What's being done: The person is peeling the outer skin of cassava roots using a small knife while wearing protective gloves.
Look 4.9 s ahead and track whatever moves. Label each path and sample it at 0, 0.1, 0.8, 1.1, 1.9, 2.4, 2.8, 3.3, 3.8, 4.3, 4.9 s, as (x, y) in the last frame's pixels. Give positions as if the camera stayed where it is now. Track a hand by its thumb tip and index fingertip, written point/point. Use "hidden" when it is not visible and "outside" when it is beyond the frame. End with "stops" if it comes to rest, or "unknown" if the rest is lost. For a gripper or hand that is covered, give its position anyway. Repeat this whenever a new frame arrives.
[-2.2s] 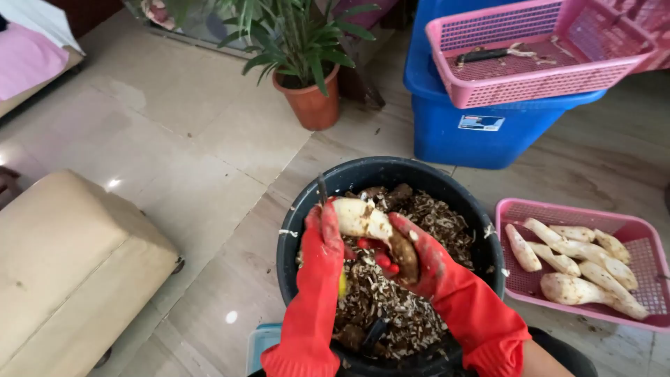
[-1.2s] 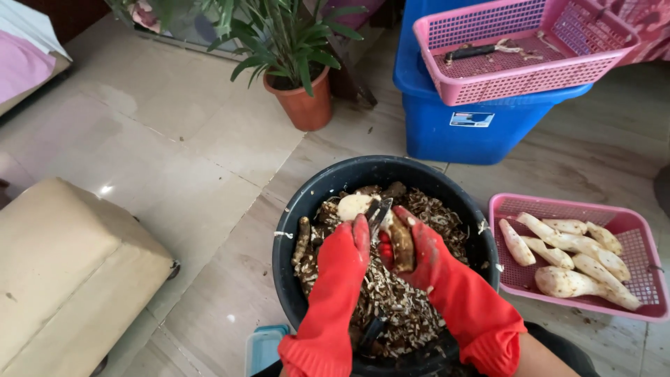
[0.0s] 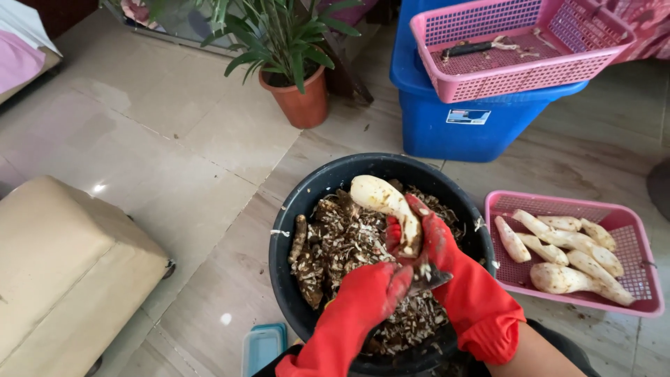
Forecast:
long curved peeled cassava root: (394, 205) (388, 205) (383, 208) (375, 212) (378, 208) (376, 205) (388, 208) (377, 220) (371, 209) (377, 208) (368, 225)
small knife with yellow handle: (427, 282) (403, 246) (395, 236) (407, 249) (412, 258) (405, 249) (378, 210) (357, 199) (377, 219) (398, 242) (344, 225)
left hand: (410, 269)/(393, 287) (385, 236)/(387, 261) (381, 236)/(374, 251) (389, 252)/(380, 256) (393, 252)/(384, 265) (386, 254)/(377, 260) (363, 218)/(357, 224) (344, 208)/(338, 219) (365, 223)/(386, 238) (383, 240)/(377, 247) (363, 227)/(367, 216)
right hand: (408, 196)/(387, 206) (407, 196)/(385, 210) (407, 215)/(393, 205) (438, 232)/(443, 234) (405, 216)/(394, 204) (412, 211)/(399, 198) (403, 197)/(384, 210) (396, 204)/(376, 201) (390, 208)/(380, 198) (393, 205)/(388, 187) (391, 203)/(383, 183)

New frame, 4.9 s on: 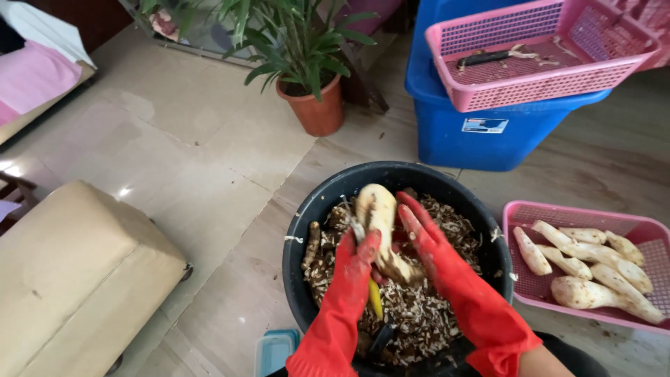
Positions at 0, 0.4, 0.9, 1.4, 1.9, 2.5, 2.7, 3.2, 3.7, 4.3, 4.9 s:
long curved peeled cassava root: (381, 232) (402, 248) (404, 229) (417, 221) (412, 230) (408, 228) (418, 222) (415, 225) (434, 214) (437, 214) (425, 223)
small knife with yellow handle: (358, 232) (367, 204) (399, 251) (415, 262) (407, 248) (400, 243) (417, 278) (411, 260) (425, 267) (411, 248) (395, 235)
left hand: (376, 234)/(380, 224) (373, 219)/(358, 215) (383, 249)/(372, 254) (397, 259)/(388, 273) (388, 246)/(380, 252) (383, 253)/(373, 257) (394, 269)/(386, 279) (396, 257)/(389, 268) (409, 261)/(397, 288) (396, 244)/(392, 264) (392, 232)/(395, 252)
right hand: (405, 211)/(397, 192) (403, 200)/(368, 217) (412, 200)/(396, 214) (432, 195)/(408, 205) (429, 201)/(412, 208) (418, 212)/(412, 190) (438, 223)/(424, 273) (436, 198)/(404, 199) (473, 194)/(445, 194) (472, 194)/(437, 193) (446, 197)/(420, 207)

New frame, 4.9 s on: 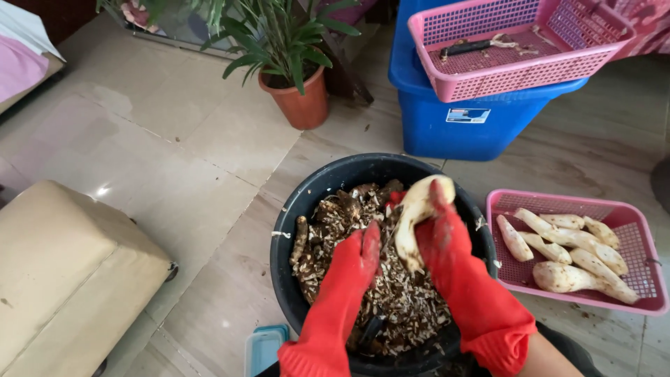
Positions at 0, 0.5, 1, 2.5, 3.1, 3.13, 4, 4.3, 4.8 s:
long curved peeled cassava root: (412, 215) (411, 217) (403, 245) (416, 218) (419, 220) (420, 218) (418, 201) stops
small knife with yellow handle: (383, 228) (416, 261) (388, 224) (398, 240) (424, 276) (427, 283) (403, 235) (393, 225) (394, 254)
left hand: (379, 225)/(383, 245) (397, 260)/(385, 279) (380, 221)/(375, 231) (382, 238)/(387, 259) (404, 265)/(398, 282) (407, 271)/(401, 281) (390, 245)/(396, 251) (380, 237)/(372, 242) (381, 262)/(370, 266)
right hand: (434, 188)/(408, 198) (422, 192)/(405, 219) (404, 196)/(400, 216) (417, 190)/(389, 200) (414, 198)/(385, 204) (416, 196)/(383, 204) (425, 183)/(415, 184) (412, 188)/(410, 181) (440, 181)/(441, 183)

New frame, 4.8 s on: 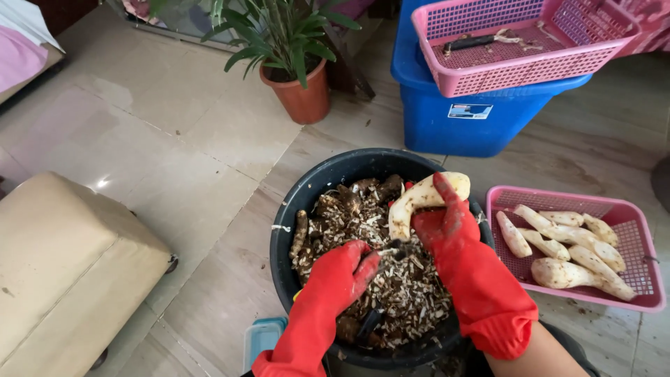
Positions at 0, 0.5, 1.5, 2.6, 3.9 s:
long curved peeled cassava root: (419, 198) (431, 200) (421, 201) (393, 244) (403, 220)
small knife with yellow handle: (393, 252) (409, 226) (412, 235) (375, 208) (337, 249)
left hand: (379, 260)/(368, 264) (394, 250)/(392, 213) (436, 278)/(398, 206) (369, 221)/(368, 196) (340, 227)/(332, 210)
right hand: (439, 179)/(440, 182) (445, 173)/(456, 172) (446, 183)/(443, 156) (410, 195)/(385, 201) (403, 204)/(411, 203)

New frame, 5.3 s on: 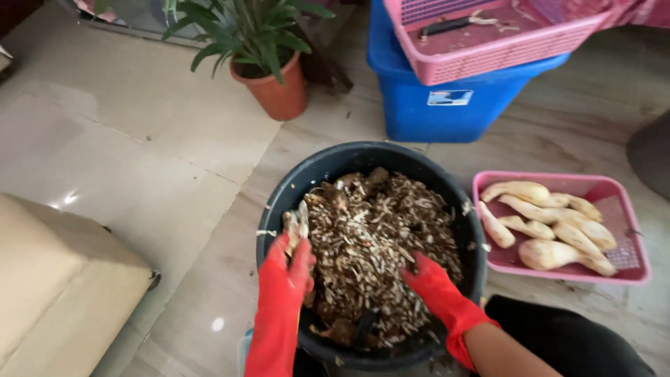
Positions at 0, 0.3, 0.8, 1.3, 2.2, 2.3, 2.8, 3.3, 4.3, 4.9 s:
small knife with yellow handle: (303, 223) (297, 274) (319, 289) (326, 293) (345, 309) (345, 307) (343, 291) (339, 266) (337, 209) (342, 225)
short brown unpeeled cassava root: (341, 331) (341, 331) (341, 331) (341, 331) (341, 331) (351, 311) (352, 315) (353, 232) (366, 253) (365, 262)
black-handled peeler: (364, 326) (364, 326) (364, 326) (364, 326) (370, 274) (373, 287) (374, 250) hidden hidden hidden
left hand: (302, 243)/(298, 235) (304, 281)/(290, 266) (327, 299)/(313, 302) (336, 298)/(327, 296) (359, 326)/(339, 305) (361, 334)/(349, 310) (362, 336)/(346, 317) (343, 232)/(343, 232) (336, 221)/(314, 175) (387, 247)/(337, 182)
right hand: (398, 268)/(410, 253) (382, 286)/(393, 259) (372, 285)/(376, 278) (405, 275)/(410, 262) (386, 289)/(381, 285) (398, 296)/(388, 291) (393, 264)/(390, 246) (374, 230)/(357, 219) (361, 251)/(358, 211) (368, 249)/(361, 219)

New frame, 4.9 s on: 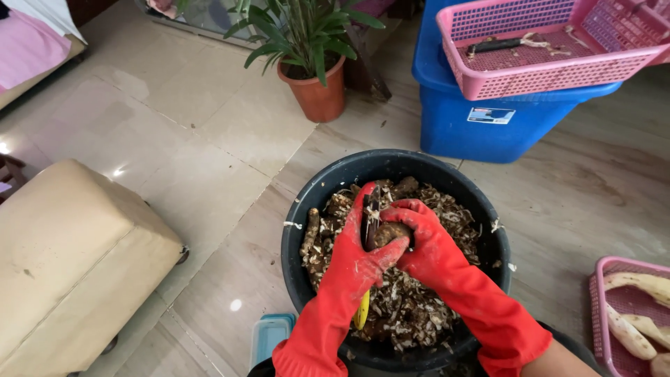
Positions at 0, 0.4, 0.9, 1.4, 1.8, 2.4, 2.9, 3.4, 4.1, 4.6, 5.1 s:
small knife with yellow handle: (368, 218) (370, 217) (384, 220) (368, 214) (384, 213) (400, 218) (406, 215) (416, 220) (368, 235) (365, 210) (423, 243)
short brown unpeeled cassava root: (389, 235) (392, 231) (392, 221) (410, 212) (414, 216) (414, 229) (418, 223) (418, 227) (423, 207) stops
left hand: (405, 239)/(368, 183) (396, 232)/(364, 186) (399, 229)/(378, 192) (363, 221)/(363, 184) (421, 240)/(373, 177) (436, 247)/(394, 184) (432, 236)/(402, 185) (425, 239)/(416, 198) (375, 247)/(363, 218) (369, 230)/(357, 218) (422, 257)/(410, 216)
right hand: (387, 247)/(383, 220) (392, 241)/(383, 215) (398, 212)/(397, 196) (419, 179)/(409, 188) (434, 181)/(413, 199) (417, 199)/(403, 216) (428, 194)/(406, 211) (425, 205)/(406, 215) (441, 178)/(429, 190) (444, 180)/(423, 196) (435, 182)/(415, 194)

